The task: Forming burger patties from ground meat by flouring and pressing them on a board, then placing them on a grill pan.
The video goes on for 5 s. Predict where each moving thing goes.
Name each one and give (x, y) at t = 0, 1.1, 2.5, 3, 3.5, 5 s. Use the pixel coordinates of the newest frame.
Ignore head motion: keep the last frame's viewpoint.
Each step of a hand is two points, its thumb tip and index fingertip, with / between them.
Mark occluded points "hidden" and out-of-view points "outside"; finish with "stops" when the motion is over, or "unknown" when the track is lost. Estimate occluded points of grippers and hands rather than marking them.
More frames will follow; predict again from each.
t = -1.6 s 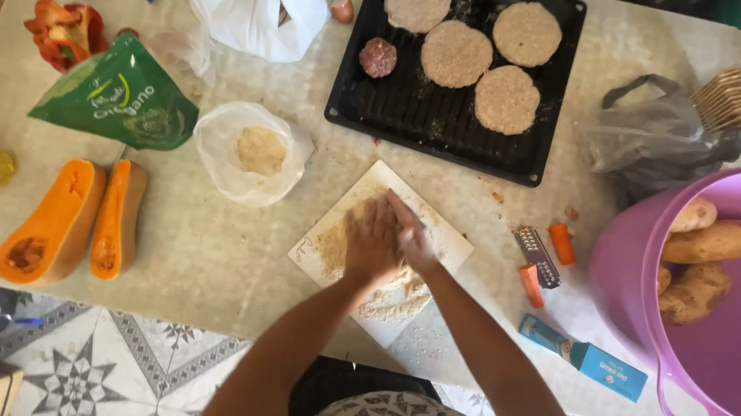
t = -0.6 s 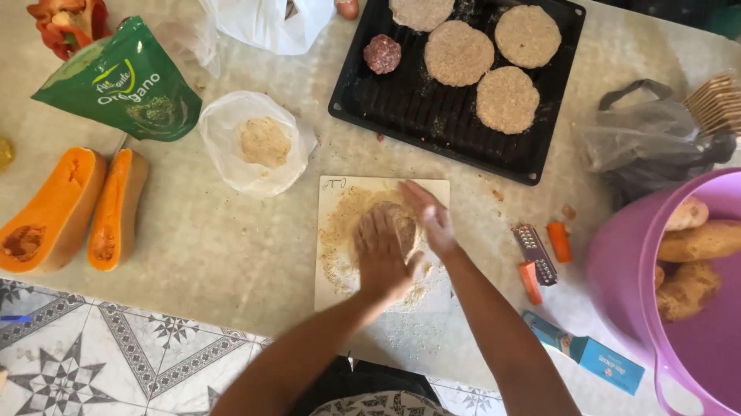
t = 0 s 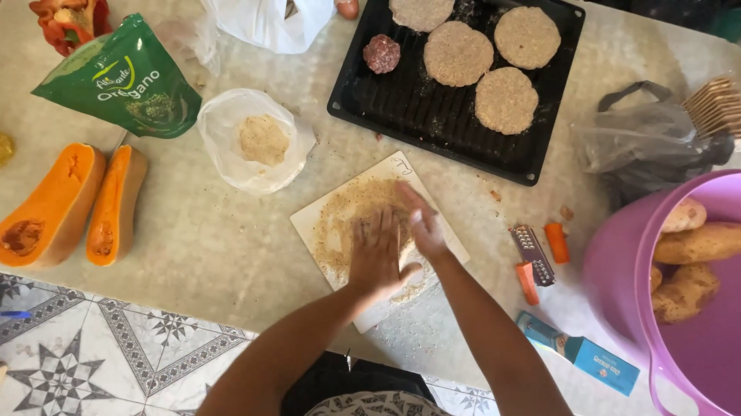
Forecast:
floured meat patty: (380, 231) (376, 239) (370, 235) (365, 237) (362, 236) (370, 236)
left hand: (422, 262)/(397, 216) (409, 284)/(394, 223) (398, 269)/(376, 220) (390, 279)/(382, 223) (391, 276)/(373, 227) (402, 256)/(386, 215)
right hand: (418, 215)/(403, 188) (394, 226)/(386, 195) (414, 216)/(397, 187) (414, 226)/(395, 194) (409, 208)/(385, 190) (405, 212)/(390, 195)

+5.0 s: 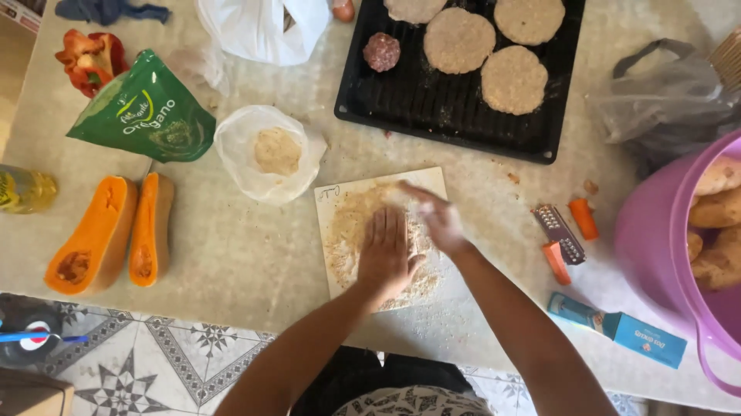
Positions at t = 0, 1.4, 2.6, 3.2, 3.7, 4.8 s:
floured meat patty: (388, 233) (394, 230) (416, 242) (394, 229) (393, 228) (381, 230)
left hand: (422, 250)/(401, 210) (390, 230)/(381, 218) (382, 222)/(398, 229) (381, 237)/(380, 208) (404, 248)/(386, 212) (415, 259)/(390, 216)
right hand: (419, 206)/(402, 190) (393, 262)/(407, 236) (426, 231)/(425, 216) (455, 222)/(452, 209) (443, 213)/(430, 196) (415, 201)/(394, 179)

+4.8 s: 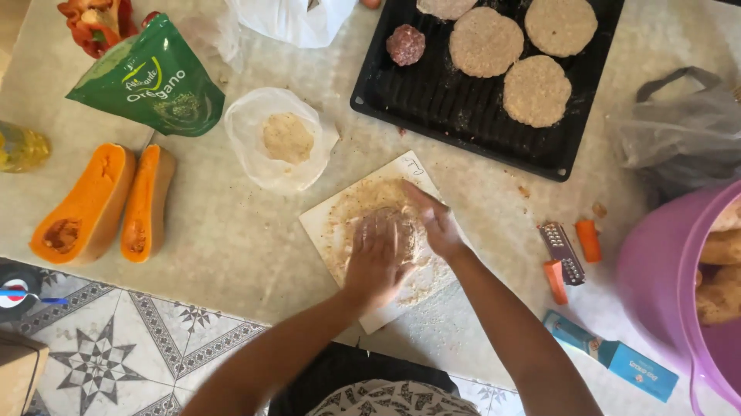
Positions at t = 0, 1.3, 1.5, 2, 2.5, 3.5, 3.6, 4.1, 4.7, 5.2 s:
white square board: (388, 242) (387, 262) (389, 258) (388, 260) (382, 258) (377, 243) (374, 240) (372, 244) (371, 246) (384, 240)
floured meat patty: (386, 236) (396, 244) (386, 248) (388, 253) (375, 251) (372, 231) (373, 228) (373, 233) (370, 234) (391, 237)
left hand: (416, 268)/(396, 222) (434, 271)/(420, 219) (415, 270)/(392, 226) (418, 308)/(417, 247) (401, 308)/(403, 249) (411, 287)/(401, 227) (408, 281)/(392, 224) (400, 284)/(395, 223) (410, 274)/(390, 223) (385, 269)/(376, 229)
right hand: (425, 212)/(404, 185) (433, 244)/(417, 203) (458, 223)/(430, 195) (436, 240)/(407, 205) (431, 249)/(403, 208) (398, 239)/(389, 198) (417, 227)/(399, 188) (422, 224)/(403, 188) (403, 226)/(388, 188) (429, 270)/(440, 231)

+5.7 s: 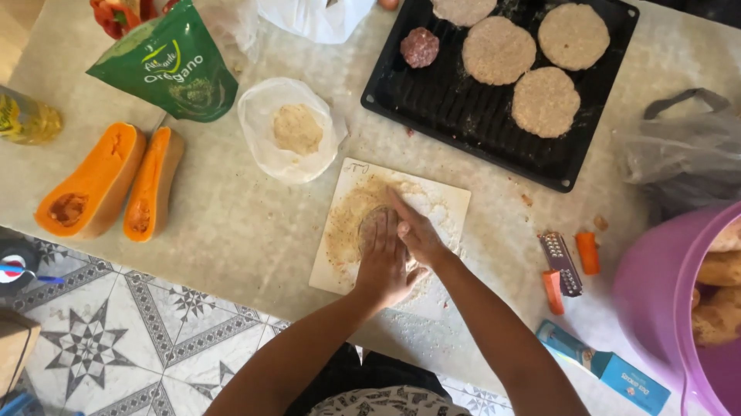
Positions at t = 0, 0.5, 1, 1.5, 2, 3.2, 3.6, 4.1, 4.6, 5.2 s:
floured meat patty: (386, 236) (389, 231) (385, 232) (390, 230) (399, 231) (400, 232) (392, 234) (385, 229) (386, 233) (383, 238)
left hand: (427, 271)/(402, 223) (436, 277)/(405, 231) (348, 253)/(336, 224) (322, 259)/(312, 231) (320, 254)/(316, 230) (314, 250)/(312, 224) (415, 253)/(400, 220) (413, 261)/(402, 216) (413, 254)/(405, 217) (418, 270)/(406, 227)
right hand: (405, 226)/(391, 191) (405, 214)/(383, 187) (397, 249)/(390, 192) (361, 259)/(368, 205) (347, 278)/(344, 222) (337, 270)/(338, 219) (427, 201)/(410, 186) (444, 218)/(423, 182) (442, 213)/(418, 185) (417, 224)/(400, 192)

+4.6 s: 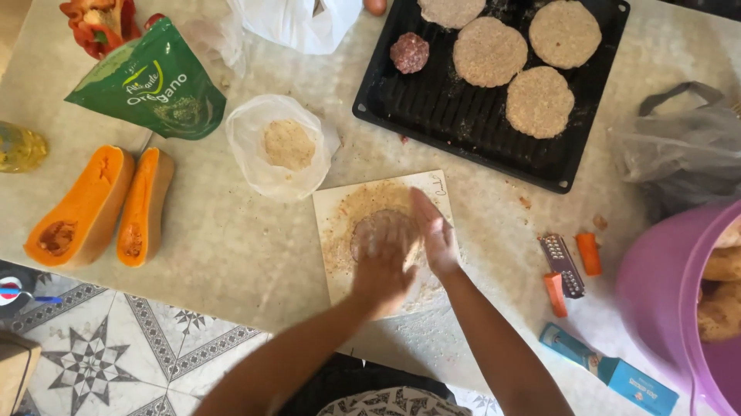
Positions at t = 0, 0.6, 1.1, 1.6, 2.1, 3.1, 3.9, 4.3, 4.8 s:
white square board: (388, 247) (387, 257) (387, 259) (380, 256) (367, 260) (357, 252) (362, 250) stops
floured meat patty: (386, 240) (383, 246) (382, 249) (376, 248) (369, 250) (359, 242) (359, 248) (361, 250) (357, 243)
left hand: (414, 261)/(404, 222) (420, 276)/(405, 233) (432, 277)/(404, 235) (427, 275)/(395, 232) (415, 279)/(385, 234) (404, 280)/(374, 229) (399, 293)/(373, 247) (314, 284)/(300, 257) (364, 276)/(338, 225)
right hand: (442, 218)/(415, 189) (417, 231)/(397, 198) (415, 228)/(390, 204) (401, 223)/(384, 204) (395, 233)/(377, 209) (384, 225)/(367, 202) (359, 233)/(340, 215) (338, 268)/(342, 221) (365, 252)/(368, 218)

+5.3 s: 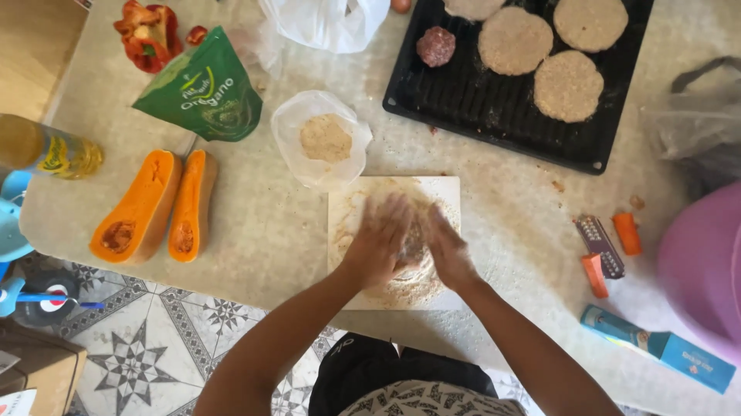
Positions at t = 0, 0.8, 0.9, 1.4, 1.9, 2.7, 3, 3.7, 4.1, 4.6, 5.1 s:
white square board: (395, 243) (389, 241) (391, 239) (412, 229) (428, 228) (444, 226) (447, 226) stops
floured meat patty: (396, 238) (395, 238) (395, 238) (415, 222) (435, 217) (435, 217) (449, 219) (443, 219) (446, 225) stops
left hand: (419, 269)/(411, 211) (368, 221)/(360, 190) (366, 228)/(358, 198) (383, 215)/(384, 191) (409, 271)/(399, 233) (387, 227)/(382, 200) (434, 233)/(437, 204) (462, 270)/(466, 221) (456, 274)/(463, 225) (454, 273)/(462, 226) (459, 273)/(467, 222)
right hand: (425, 239)/(426, 209) (422, 307)/(434, 266) (437, 295)/(444, 254) (438, 244)/(453, 212) (444, 236)/(460, 203) (473, 231)/(489, 185) (500, 187)/(477, 172) (480, 189)/(456, 178) (436, 185)/(419, 194) (420, 188)/(408, 209) (472, 188)/(456, 184)

